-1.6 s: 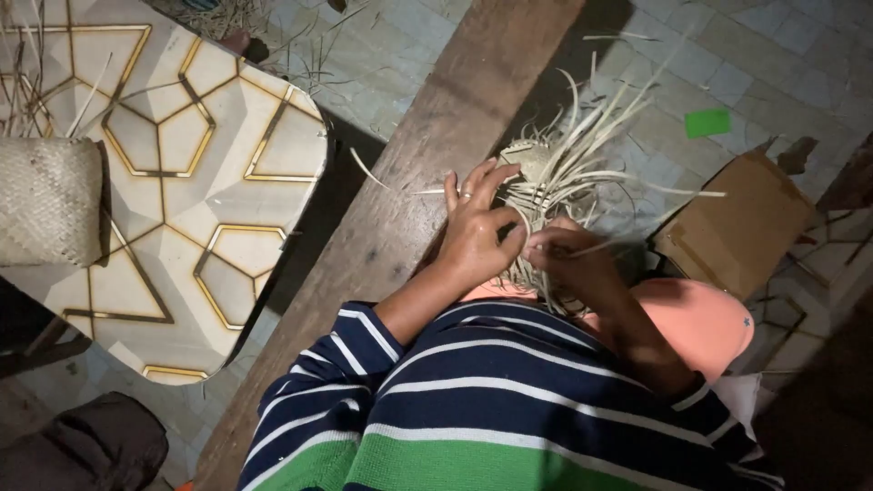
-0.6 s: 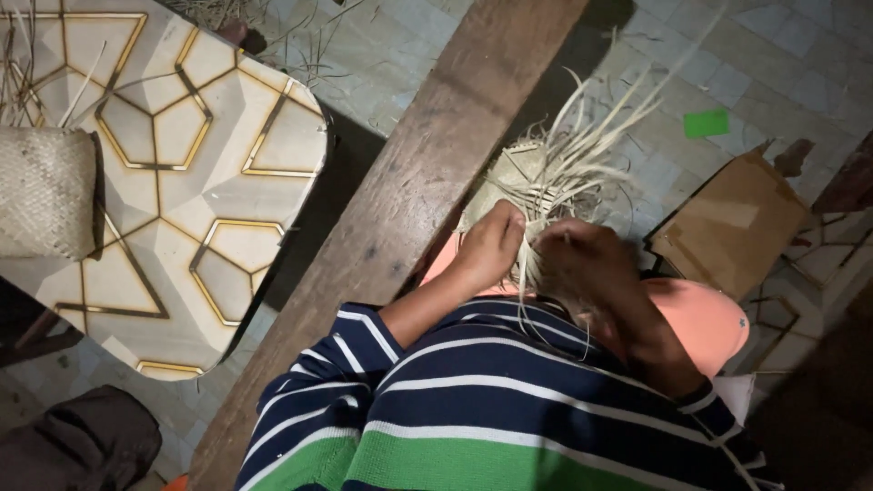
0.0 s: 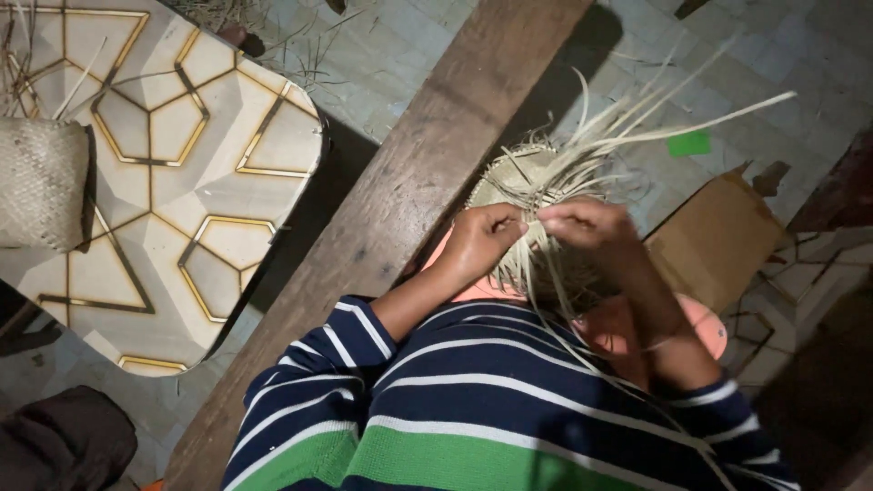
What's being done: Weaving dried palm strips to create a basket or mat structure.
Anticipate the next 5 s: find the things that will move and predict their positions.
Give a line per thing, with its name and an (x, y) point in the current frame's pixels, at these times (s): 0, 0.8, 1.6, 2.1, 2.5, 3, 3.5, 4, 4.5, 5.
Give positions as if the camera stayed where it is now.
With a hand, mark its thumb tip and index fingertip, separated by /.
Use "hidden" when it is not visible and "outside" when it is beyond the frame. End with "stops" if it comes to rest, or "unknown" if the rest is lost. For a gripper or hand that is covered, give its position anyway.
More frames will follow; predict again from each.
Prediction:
partly woven palm basket with loose strips: (532, 218) (527, 216) (524, 215) (524, 218) (524, 218) (523, 217) (521, 210) (518, 216) stops
left hand: (521, 229)/(525, 224) (515, 231)/(515, 218) (512, 220)/(517, 219) (518, 231)/(512, 222) (509, 222)/(507, 223) (511, 228)/(503, 228) (512, 221)/(505, 219) (501, 224)/(504, 222) stops
right hand: (544, 224)/(544, 211) (519, 200)/(523, 188) (522, 249)/(528, 234) (526, 205)/(522, 197) (517, 212)/(519, 202) (500, 189)/(509, 193) (514, 252)/(514, 247) (529, 232)/(526, 238) (524, 226)/(537, 208) (522, 244)/(517, 238)

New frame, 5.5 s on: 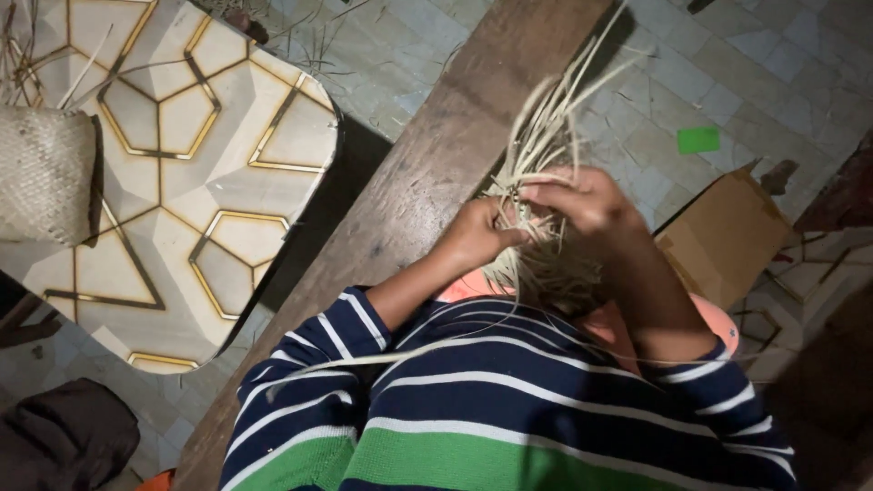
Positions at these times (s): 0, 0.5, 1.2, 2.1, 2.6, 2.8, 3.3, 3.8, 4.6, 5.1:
left hand: (528, 239)/(514, 228) (521, 229)/(512, 236) (518, 219)/(514, 222) (514, 224)/(513, 218) (525, 232)/(521, 221) (521, 235)/(516, 221) (513, 219)/(504, 218) (513, 220)/(511, 220) (512, 234)/(510, 228) (509, 218)/(508, 219)
right hand: (527, 191)/(528, 198) (520, 226)/(524, 209) (543, 261)/(541, 246) (537, 198)/(534, 183) (514, 210)/(518, 199) (503, 205)/(507, 194) (524, 247)/(531, 229) (524, 262)/(522, 252) (519, 211)/(512, 209) (522, 216)/(526, 208)

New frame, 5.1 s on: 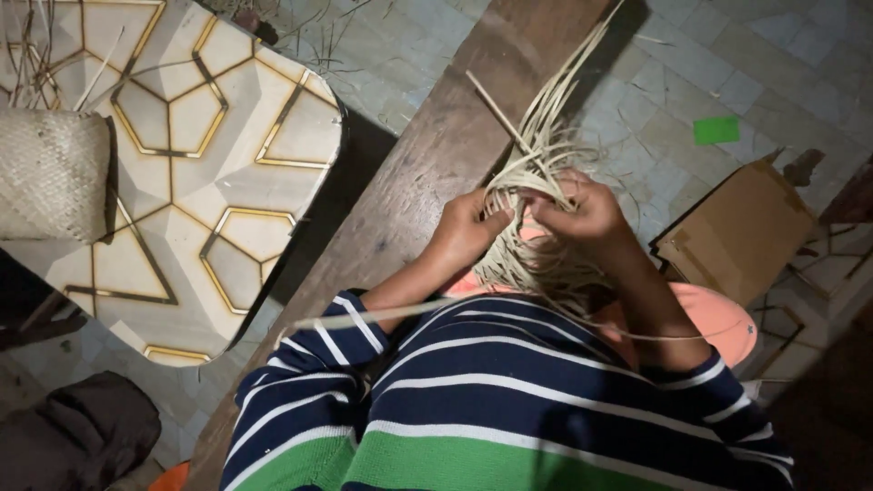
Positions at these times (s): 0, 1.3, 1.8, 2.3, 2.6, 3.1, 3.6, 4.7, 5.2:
partly woven palm basket with loose strips: (532, 225) (525, 230) (527, 229) (531, 225) (534, 227) (530, 229) (527, 226) (535, 205) (545, 210)
left hand: (514, 211)/(513, 212) (524, 229)/(519, 204) (522, 227)/(514, 210) (522, 212)/(518, 203) (531, 218)/(525, 219) (527, 229)/(518, 212) (534, 235)/(521, 210) (527, 177)/(532, 189) (533, 178)/(544, 172)
right hand: (527, 208)/(531, 200) (502, 190)/(510, 183) (510, 182)/(511, 173) (543, 233)/(541, 240) (567, 234)/(589, 239) (515, 199)/(519, 187) (509, 192)/(514, 193) (566, 245)/(558, 223) (780, 256)/(685, 198)

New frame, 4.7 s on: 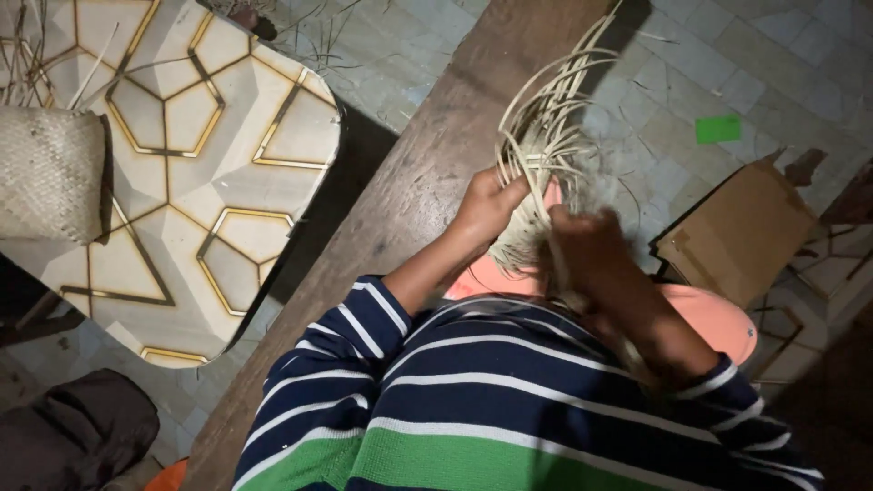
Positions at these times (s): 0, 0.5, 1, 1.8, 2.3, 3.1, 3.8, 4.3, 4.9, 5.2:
left hand: (529, 178)/(534, 191) (535, 180)/(546, 173) (540, 181)/(535, 202) (540, 165)/(543, 184) (539, 202)/(532, 201) (552, 197)/(549, 165) (557, 172)/(555, 157) (525, 203)/(517, 203) (559, 197)/(546, 196) (452, 121)/(462, 97)
right hand: (568, 248)/(560, 226) (789, 265)/(691, 204) (516, 264)/(547, 279) (530, 238)/(544, 241) (570, 208)/(570, 193) (556, 194)/(558, 189) (521, 190)/(522, 184) (562, 198)/(566, 219) (565, 192)/(558, 180) (560, 194)/(561, 191)

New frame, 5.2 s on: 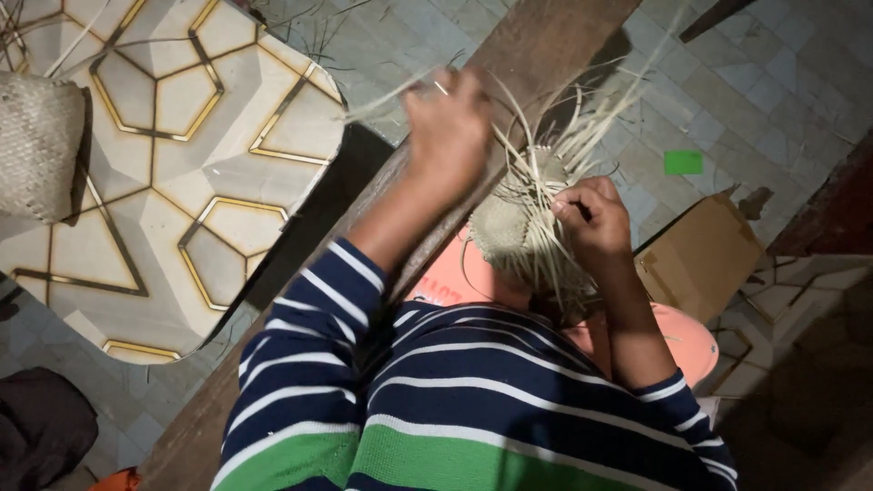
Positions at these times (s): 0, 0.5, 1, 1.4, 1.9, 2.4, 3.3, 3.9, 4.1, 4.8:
partly woven palm basket with loose strips: (529, 218) (538, 222) (531, 214) (535, 219) (547, 224) (545, 231) stops
left hand: (463, 129)/(475, 106) (579, 186)/(587, 179) (438, 44)/(445, 47) (515, 174)/(515, 176) (540, 219)/(530, 224) (539, 252)/(541, 246) (537, 250)/(542, 252) (526, 259)/(533, 259) (527, 257)/(533, 256) (532, 265)/(540, 259)
right hand: (558, 207)/(558, 204) (572, 194)/(575, 199) (569, 201)/(570, 204) (553, 207)/(553, 197) (569, 207)/(573, 213) (571, 235)/(570, 248) (561, 254)/(565, 258) (565, 242)/(565, 257) (568, 235)/(568, 246) (570, 239)/(570, 229)

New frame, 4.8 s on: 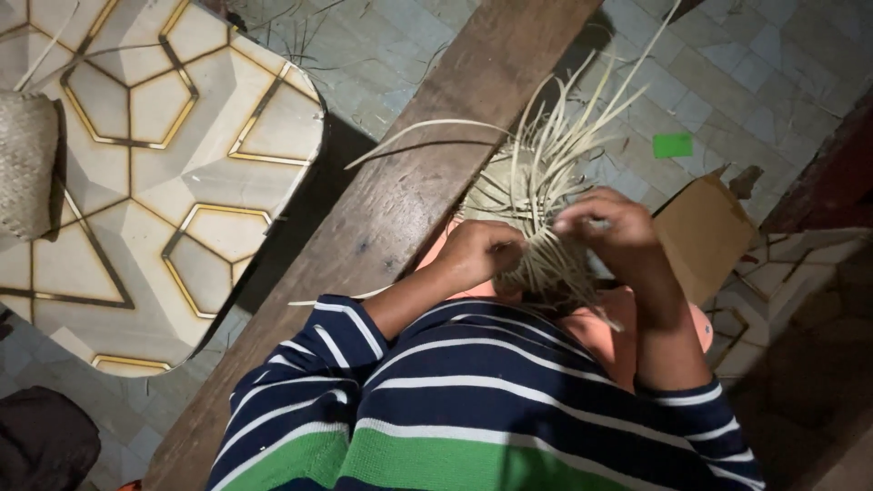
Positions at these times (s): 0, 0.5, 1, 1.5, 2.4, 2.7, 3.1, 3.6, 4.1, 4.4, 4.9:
left hand: (519, 254)/(526, 247) (520, 256)/(527, 246) (519, 226)/(523, 229) (513, 225)/(523, 214) (534, 229)/(533, 230) (521, 217)/(519, 217) (527, 228)/(529, 221) (523, 228)/(530, 219) (527, 236)/(529, 229) (518, 228)/(521, 223) (517, 212)/(519, 208)
right hand: (554, 226)/(554, 215) (520, 221)/(525, 217) (528, 236)/(531, 232) (543, 238)/(542, 234) (527, 214)/(526, 215) (561, 236)/(562, 233) (531, 252)/(534, 245) (537, 251)/(539, 244) (574, 183)/(567, 175) (526, 214)/(526, 195) (543, 232)/(540, 244)

